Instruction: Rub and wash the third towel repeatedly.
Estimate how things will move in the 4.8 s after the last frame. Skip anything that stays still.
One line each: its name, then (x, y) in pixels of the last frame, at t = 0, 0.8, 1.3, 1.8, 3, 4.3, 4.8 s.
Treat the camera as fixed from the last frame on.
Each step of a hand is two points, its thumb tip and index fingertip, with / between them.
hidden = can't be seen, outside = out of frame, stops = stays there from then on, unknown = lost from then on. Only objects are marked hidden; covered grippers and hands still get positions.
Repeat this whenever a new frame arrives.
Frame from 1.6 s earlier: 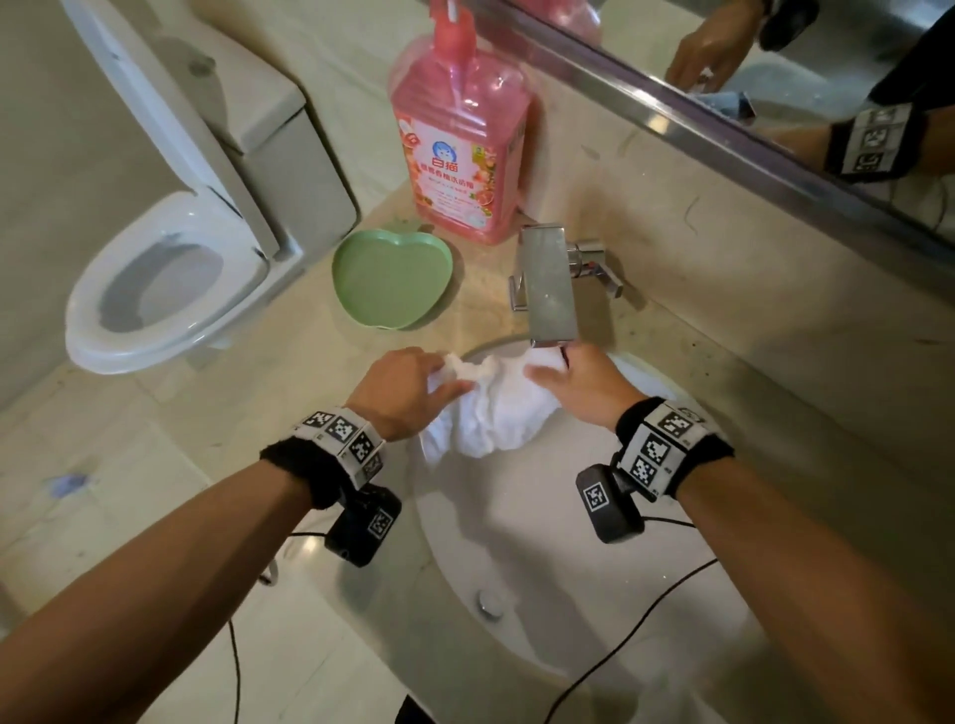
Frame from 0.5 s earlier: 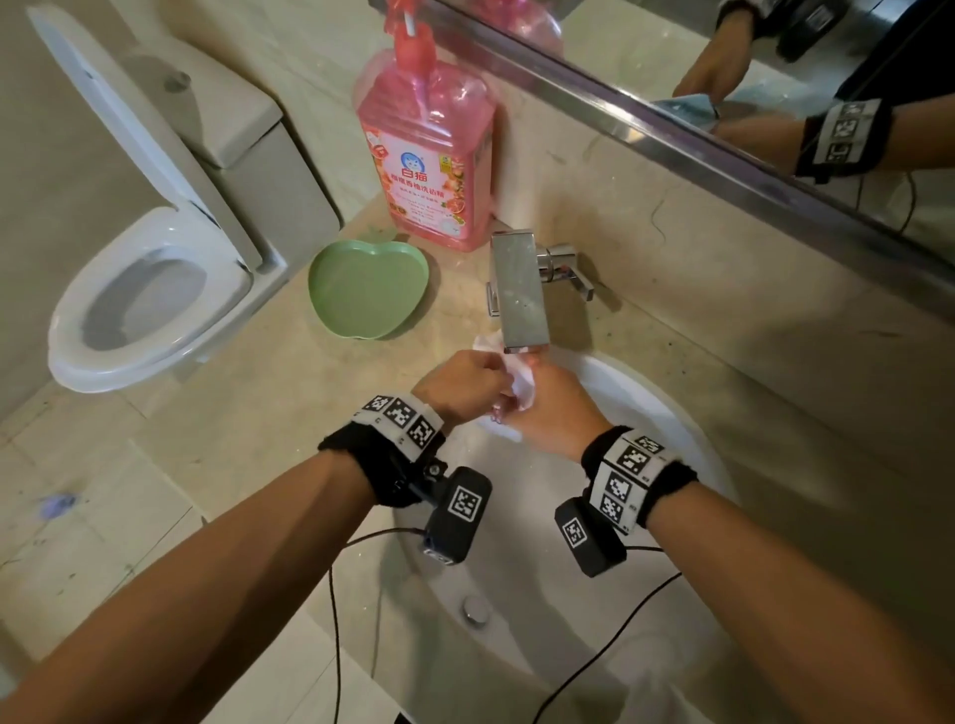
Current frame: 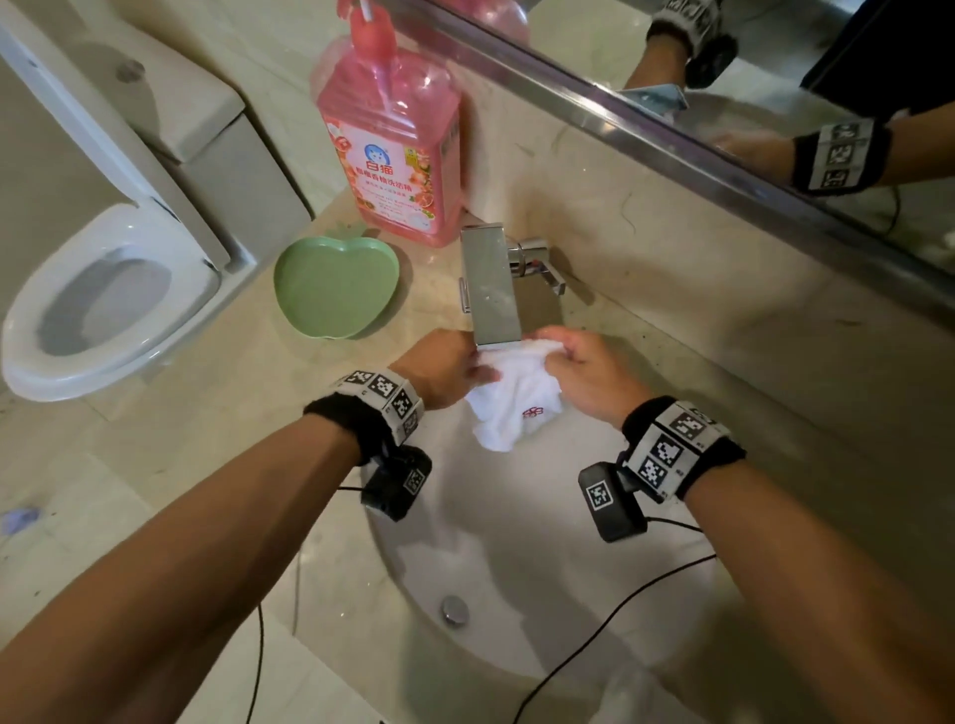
small white towel: (515, 393) (465, 374) (512, 367) (507, 371) (514, 378) (497, 384) (489, 394)
left hand: (498, 372)/(492, 351) (456, 393)/(433, 365) (458, 369)/(459, 361) (485, 408)/(474, 340) (510, 374)/(501, 368) (505, 397)/(488, 339) (481, 371)/(475, 359)
right hand: (553, 359)/(527, 345) (490, 358)/(491, 334) (549, 352)/(551, 336) (535, 369)/(525, 340) (518, 386)/(527, 387) (519, 383)/(513, 357) (519, 377)/(519, 360)

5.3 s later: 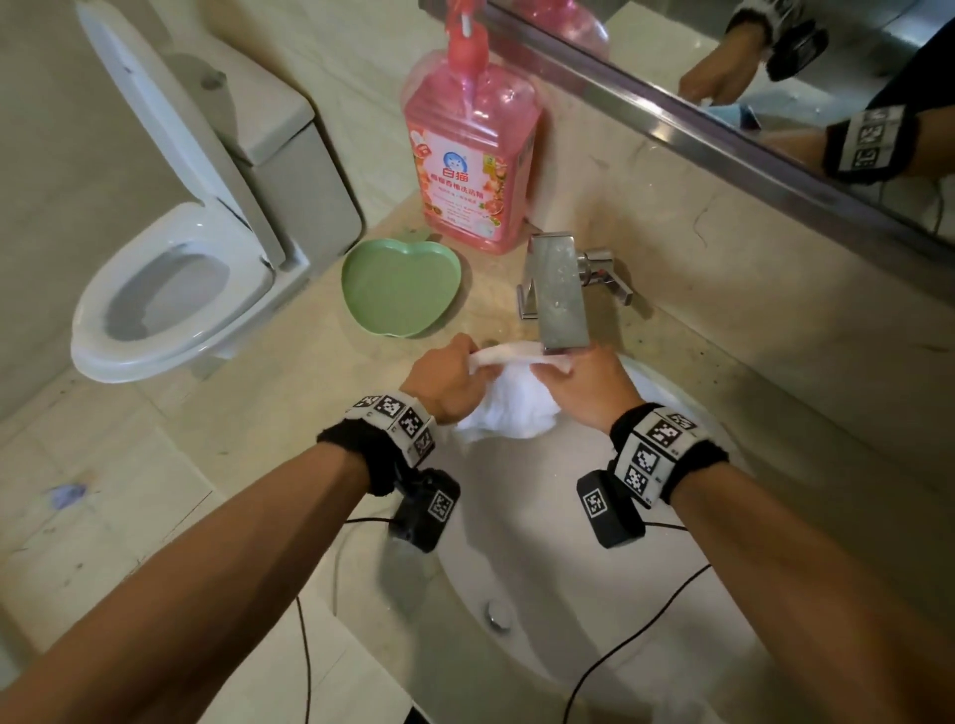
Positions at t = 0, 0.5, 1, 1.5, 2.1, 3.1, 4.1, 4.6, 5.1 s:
small white towel: (510, 393) (544, 397) (578, 385) (557, 381) (552, 375) (570, 378) (547, 403) (574, 383) (536, 375)
left hand: (498, 359)/(472, 356) (535, 398)/(538, 362) (546, 390)/(558, 356) (554, 381)/(545, 358) (549, 401)/(534, 361) (559, 346)/(552, 344) (486, 392)/(509, 380) unknown
right hand: (538, 363)/(546, 362) (568, 385)/(555, 352) (578, 385)/(595, 375) (540, 407)/(559, 386) (537, 395)/(546, 344) (579, 389)/(587, 388) (578, 374)/(562, 386) (607, 383)/(589, 358) (520, 411)/(519, 376)

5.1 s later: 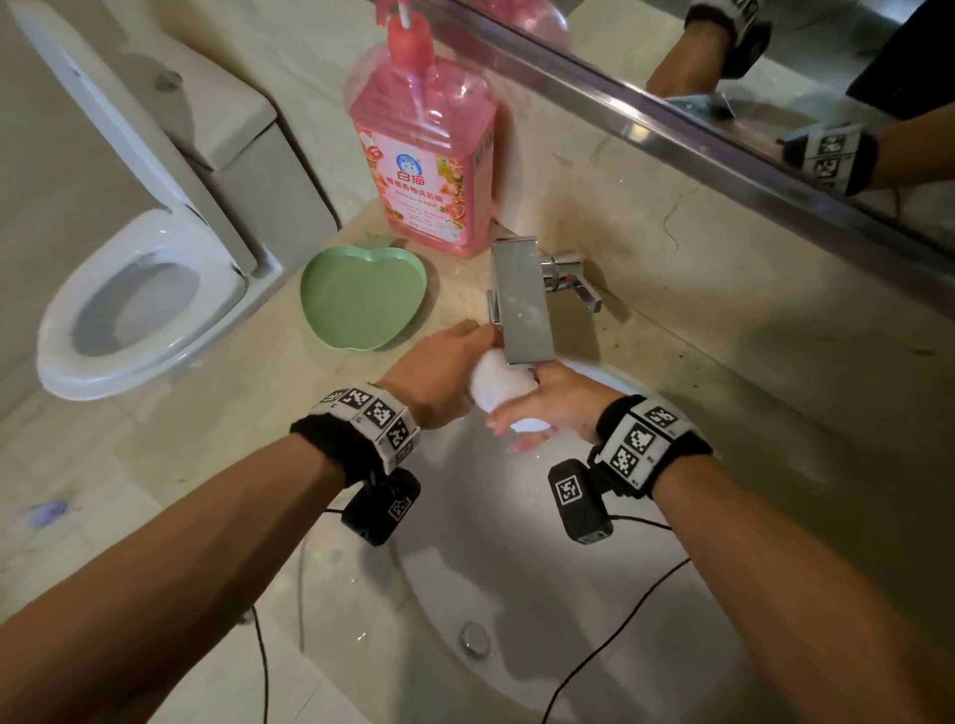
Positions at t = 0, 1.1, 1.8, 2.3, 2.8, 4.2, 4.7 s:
small white towel: (504, 388) (538, 395) (480, 407) (524, 410) (515, 395) (509, 388) (556, 386)
left hand: (484, 399)/(499, 346) (533, 397)/(531, 395) (469, 407)/(461, 360) (502, 407)/(484, 402) (510, 367)/(510, 377) (492, 412)/(490, 371) (543, 410)/(530, 371)
right hand: (488, 426)/(487, 389) (531, 418)/(535, 393) (488, 406)/(479, 381) (539, 402)/(549, 391) (498, 412)/(518, 358) (536, 392)/(516, 350) (578, 402)/(574, 337)

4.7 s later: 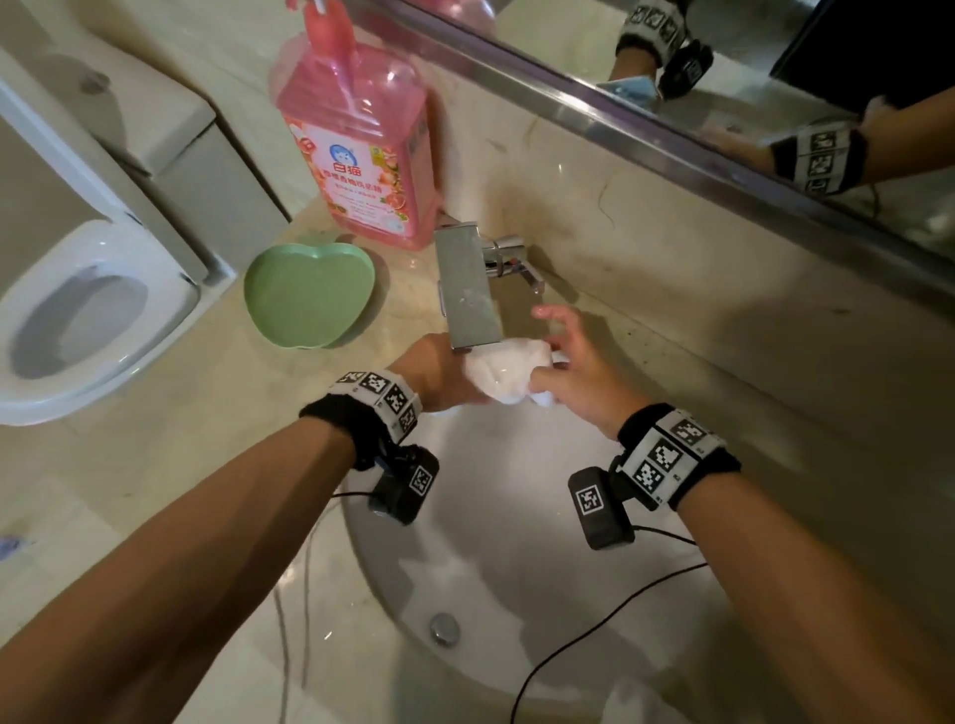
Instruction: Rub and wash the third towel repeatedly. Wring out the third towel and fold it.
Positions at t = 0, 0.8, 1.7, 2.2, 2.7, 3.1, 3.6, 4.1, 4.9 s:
small white towel: (509, 370) (502, 379) (487, 366) (461, 448) (471, 442) (478, 461) (490, 441) (472, 454) (480, 457)
left hand: (498, 394)/(485, 358) (488, 399)/(484, 352) (479, 407)/(476, 352) (420, 420)/(452, 390) (429, 434)/(438, 413) (449, 477)/(437, 460) (457, 485)/(468, 380) (434, 458)/(459, 425) (449, 491)/(458, 431)
right hand: (529, 383)/(522, 320) (510, 377)/(498, 328) (511, 348)/(531, 277) (448, 442)/(456, 422) (473, 474)/(480, 449) (497, 477)/(487, 433) (461, 468)/(467, 441) (449, 496)/(470, 471) (469, 482)/(474, 441)

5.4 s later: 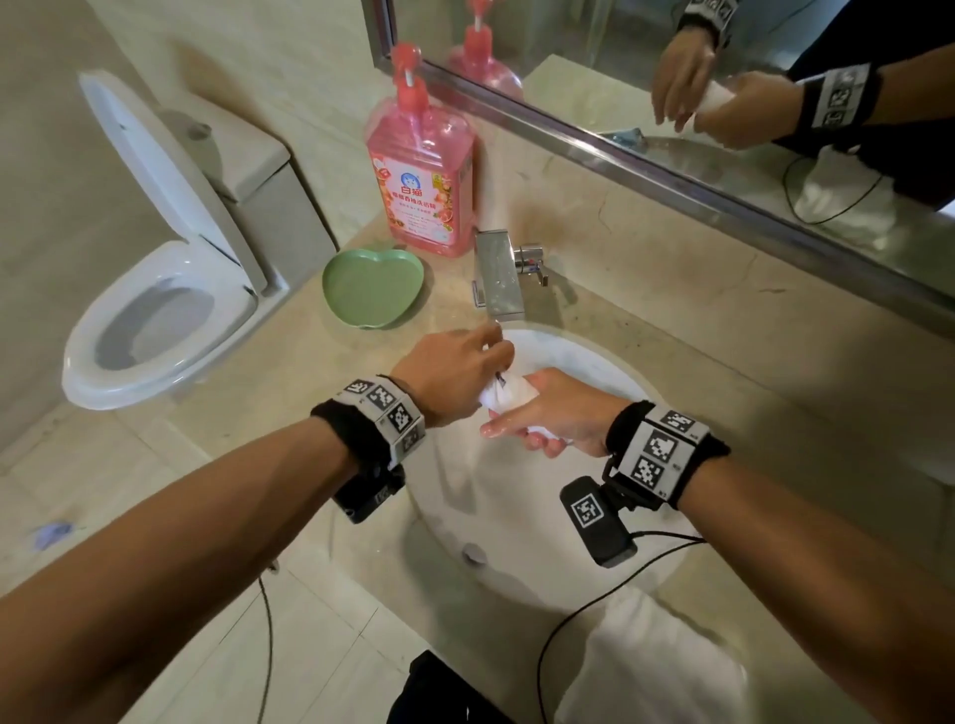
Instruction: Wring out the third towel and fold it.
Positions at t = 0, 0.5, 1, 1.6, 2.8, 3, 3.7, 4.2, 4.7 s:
small white towel: (510, 399) (512, 422) (509, 414) (516, 370) (470, 377) (470, 408) (495, 420) (481, 487) (663, 700)
left hand: (481, 384)/(495, 365) (491, 433)/(497, 427) (502, 440)/(502, 427) (486, 399)/(483, 340) (450, 336)/(464, 362) (481, 374)/(458, 346) (452, 370)/(467, 375) (443, 433)/(453, 432) (618, 630)/(624, 627)
right hand: (482, 435)/(495, 417) (511, 426)/(524, 423) (517, 419)/(518, 395) (531, 361)/(518, 344) (476, 356)/(495, 335) (475, 386)/(512, 353) (524, 418)/(542, 380) (525, 500)/(548, 460) outside/(726, 680)

